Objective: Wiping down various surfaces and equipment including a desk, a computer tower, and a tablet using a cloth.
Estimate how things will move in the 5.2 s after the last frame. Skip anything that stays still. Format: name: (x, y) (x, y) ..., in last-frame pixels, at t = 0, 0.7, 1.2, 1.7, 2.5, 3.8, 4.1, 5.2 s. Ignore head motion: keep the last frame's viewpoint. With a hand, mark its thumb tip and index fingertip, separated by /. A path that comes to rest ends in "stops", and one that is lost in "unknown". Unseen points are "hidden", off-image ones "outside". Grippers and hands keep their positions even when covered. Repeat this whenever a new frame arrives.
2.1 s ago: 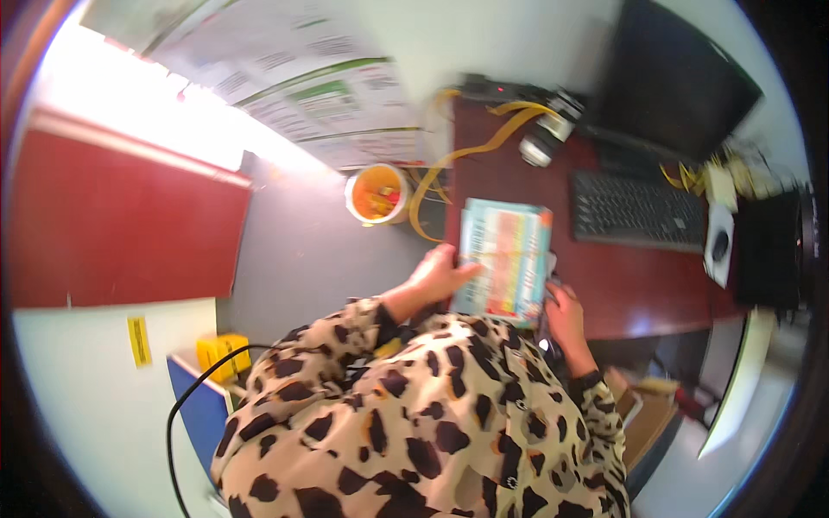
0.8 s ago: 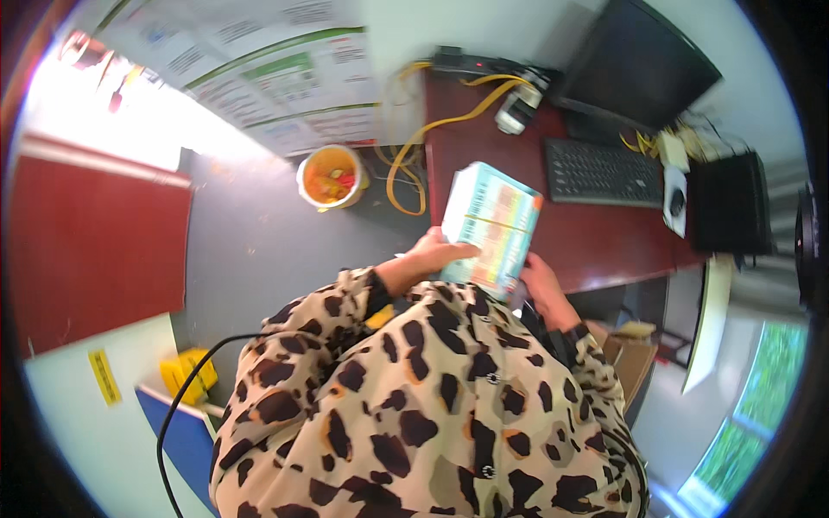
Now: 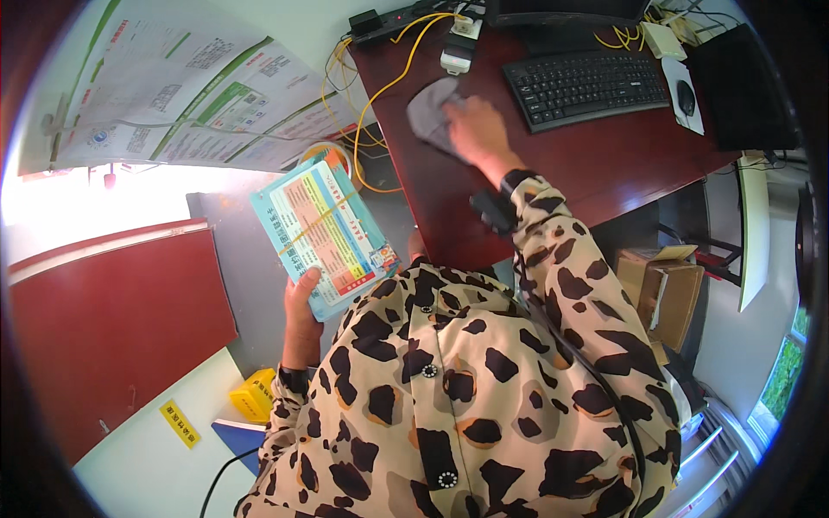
banded stack of printed cards: (324, 236) (362, 197) (466, 194) (474, 200) (478, 163) stops
gray cloth with black trim: (435, 114) (449, 236) (562, 212) (560, 205) (465, 182) (467, 186) (457, 92) hidden
white power strip with plugs: (461, 41) (461, 41) (461, 41) (461, 41) (461, 41) (440, 34) (432, 20) (440, 29)
left hand: (312, 268)/(318, 249) (329, 228)/(345, 209) (442, 214)/(454, 210) (465, 237)/(448, 251) (125, 478)/(147, 478) (451, 73)/(425, 50) (439, 55)/(415, 39) (453, 70)/(433, 53)
right hand: (456, 125)/(455, 114) (476, 243)/(477, 235) (574, 222)/(583, 205) (572, 218)/(582, 199) (479, 194)/(489, 178) (484, 195)/(491, 180) (464, 111)/(471, 96) (381, 129)/(378, 112)

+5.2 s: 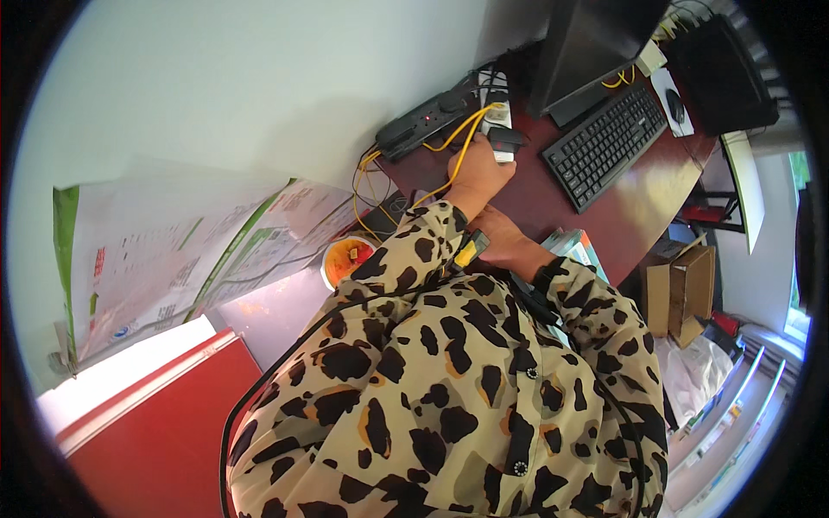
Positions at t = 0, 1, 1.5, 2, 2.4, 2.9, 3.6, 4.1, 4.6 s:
banded stack of printed cards: (570, 254) (570, 254) (570, 254) (570, 254) (570, 254) (570, 254) (574, 291) (571, 293) (570, 314)
gray cloth with black trim: hidden (464, 196) (458, 212) (452, 227) (502, 190) (474, 239) (595, 337) (580, 341) (576, 358)
black power strip: (425, 122) (431, 124) (449, 109) (438, 119) (439, 120) (447, 127) stops
left hand: (510, 160)/(481, 141) (411, 158)/(384, 128) (424, 138)/(401, 123) (419, 155)/(399, 133) (413, 164)/(394, 127) (397, 190)/(384, 159) (542, 249)/(519, 232) (529, 258)/(514, 244) (531, 288)/(528, 231)
right hand: (464, 241)/(452, 221) (485, 222)/(473, 206) (441, 160)/(433, 146) (484, 248)/(466, 241) (519, 208)/(515, 204) (499, 246)/(493, 240) (618, 308)/(600, 309) (597, 304)/(578, 300) (573, 341)/(591, 313)

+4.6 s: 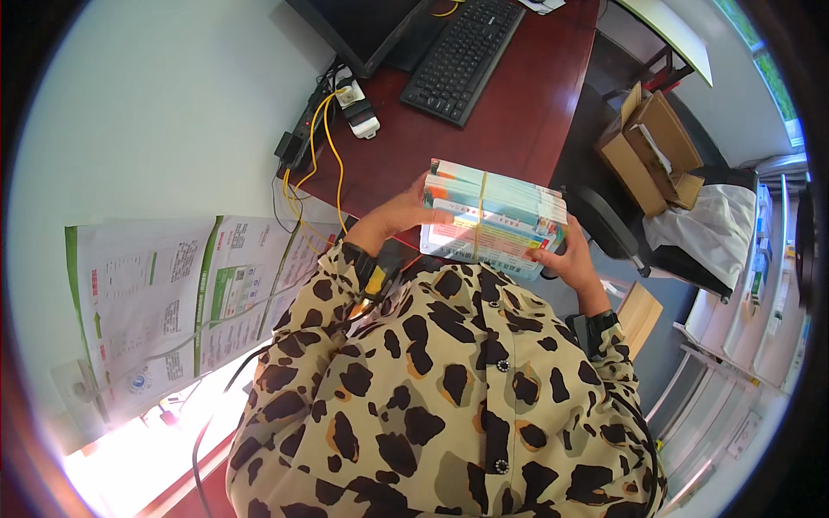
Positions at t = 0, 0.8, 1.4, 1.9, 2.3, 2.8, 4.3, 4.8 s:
banded stack of printed cards: (491, 218) (456, 195) (458, 204) (461, 179) (448, 166) (445, 167) (457, 157) (439, 160)
gray cloth with black trim: (552, 268) (507, 169) (518, 168) (512, 149) (499, 145) (566, 205) (549, 254) (499, 236)
left hand: (451, 216)/(437, 172) (416, 218)/(390, 143) (419, 225)/(394, 148) (421, 201)/(407, 140) (410, 179)/(399, 114) (402, 182)/(395, 121) (360, 241)/(360, 219) (363, 111)/(392, 111)
right hand: (534, 251)/(545, 215) (508, 232)/(521, 174) (536, 186)/(540, 163) (530, 161)/(526, 147) (521, 159)/(517, 145) (589, 207)/(585, 183) (560, 259)/(559, 247) (502, 195)/(514, 158)

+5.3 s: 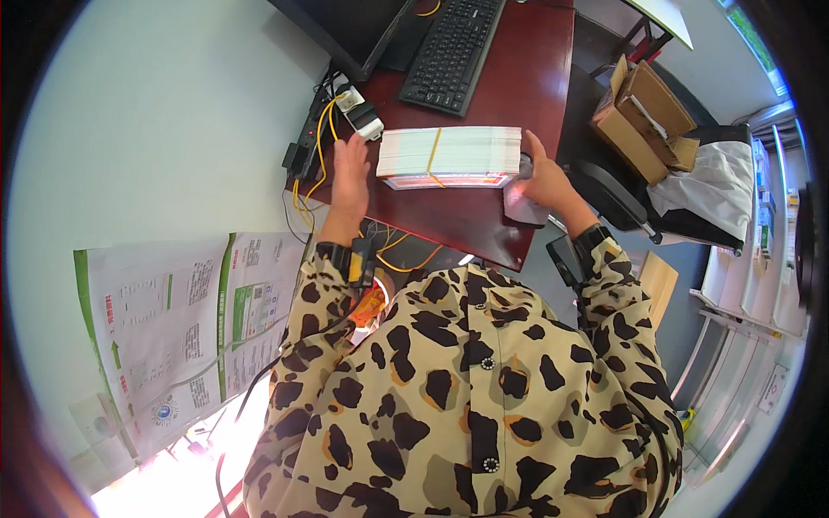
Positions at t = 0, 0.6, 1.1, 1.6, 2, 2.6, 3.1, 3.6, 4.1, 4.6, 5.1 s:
banded stack of printed cards: (448, 157) (452, 155) (448, 169) (445, 158) (454, 181) (455, 187) (412, 158) stops
gray cloth with black trim: (523, 201) (518, 211) (516, 215) (518, 211) (524, 234) (538, 255) (579, 155) (530, 88) (544, 213) (544, 256) (543, 292)
left hand: (346, 136)/(370, 128) (369, 141)/(390, 132) (362, 148)/(387, 136) (410, 181)/(396, 132) (421, 152)/(418, 162) (423, 160)/(402, 169) (426, 173)/(404, 145) (404, 239)/(391, 215) (425, 249)/(416, 228) (423, 304)/(420, 301) (431, 306)/(427, 304)
right hand: (516, 183)/(527, 129) (502, 190)/(509, 133) (503, 194)/(505, 146) (499, 189)/(505, 143) (503, 192)/(501, 201) (534, 228)/(539, 230) (588, 148)/(588, 136) (537, 112)/(529, 96) (548, 227)/(542, 214) (532, 265)/(532, 267) (546, 290)/(544, 288)

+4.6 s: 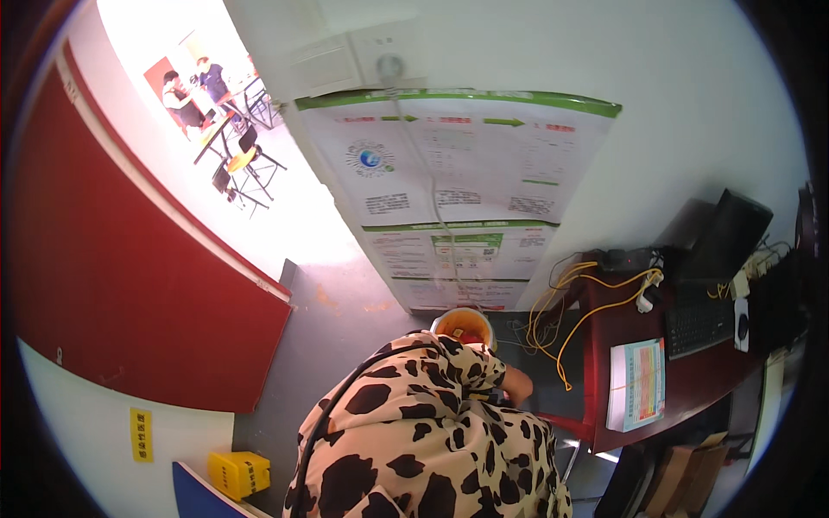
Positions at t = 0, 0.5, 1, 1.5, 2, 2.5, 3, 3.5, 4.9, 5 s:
gray cloth with black trim: (573, 473) (535, 488) outside outside (550, 502) (559, 501) (558, 498) (552, 502) outside outside
left hand: (508, 397)/(507, 394) (487, 403)/(484, 399) (505, 435)/(503, 430) (529, 440)/(529, 437) (580, 487)/(573, 492) (565, 500)/(570, 505) (578, 495)/(574, 497) (570, 479)/(570, 480) (520, 506)/(529, 502) (524, 505)/(542, 495)
right hand: (546, 469)/(543, 471) (540, 489)/(537, 488) outside outside outside/(562, 506) (541, 500)/(553, 503) (550, 511)/(548, 503) outside outside outside

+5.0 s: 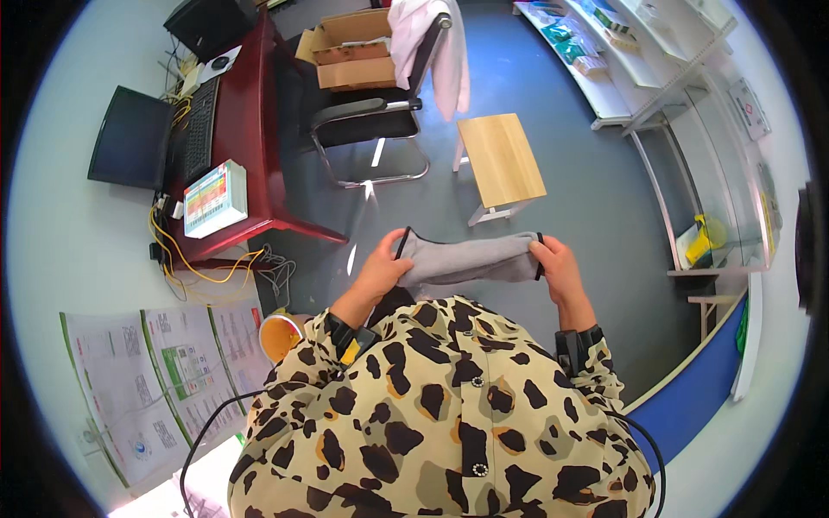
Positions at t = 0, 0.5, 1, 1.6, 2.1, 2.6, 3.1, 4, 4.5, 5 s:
gray cloth with black trim: (469, 260) (468, 196) (499, 147) (609, 147) (620, 138) (614, 79) (569, 37) outside outside (352, 31)
left hand: (413, 262)/(405, 238) (424, 199)/(424, 191) (508, 107)/(504, 116) (416, 30)/(415, 7) (410, 30)/(410, 7) (401, 56)/(374, 31) (399, 17)/(366, 25) (378, 17)/(367, 25) (377, 12)/(375, 16) (372, 7)/(367, 9)
right hand: (533, 238)/(526, 242) (518, 172)/(516, 176) (496, 140)/(495, 129) (607, 132)/(600, 129) (618, 124)/(611, 122) (609, 69)/(600, 67) (560, 28)/(553, 28) outside outside (333, 33)/(343, 36)

